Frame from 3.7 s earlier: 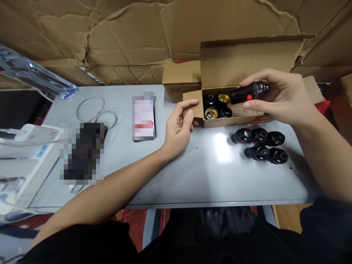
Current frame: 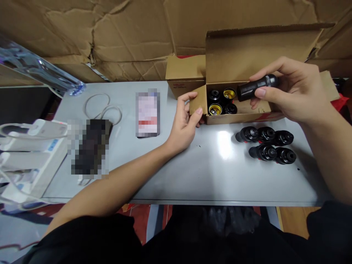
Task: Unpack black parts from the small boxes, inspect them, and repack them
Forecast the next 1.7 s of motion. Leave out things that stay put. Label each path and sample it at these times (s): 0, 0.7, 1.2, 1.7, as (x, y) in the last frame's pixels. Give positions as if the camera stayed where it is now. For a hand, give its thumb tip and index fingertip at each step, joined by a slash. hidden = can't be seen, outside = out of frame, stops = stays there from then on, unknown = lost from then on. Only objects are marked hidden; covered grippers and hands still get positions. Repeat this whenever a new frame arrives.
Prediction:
left hand: (199, 112)/(197, 95) (205, 119)/(198, 96) (205, 118)/(198, 96) (204, 116)/(193, 94)
right hand: (250, 95)/(250, 80) (244, 107)/(243, 82) (246, 107)/(244, 81) (241, 111)/(244, 79)

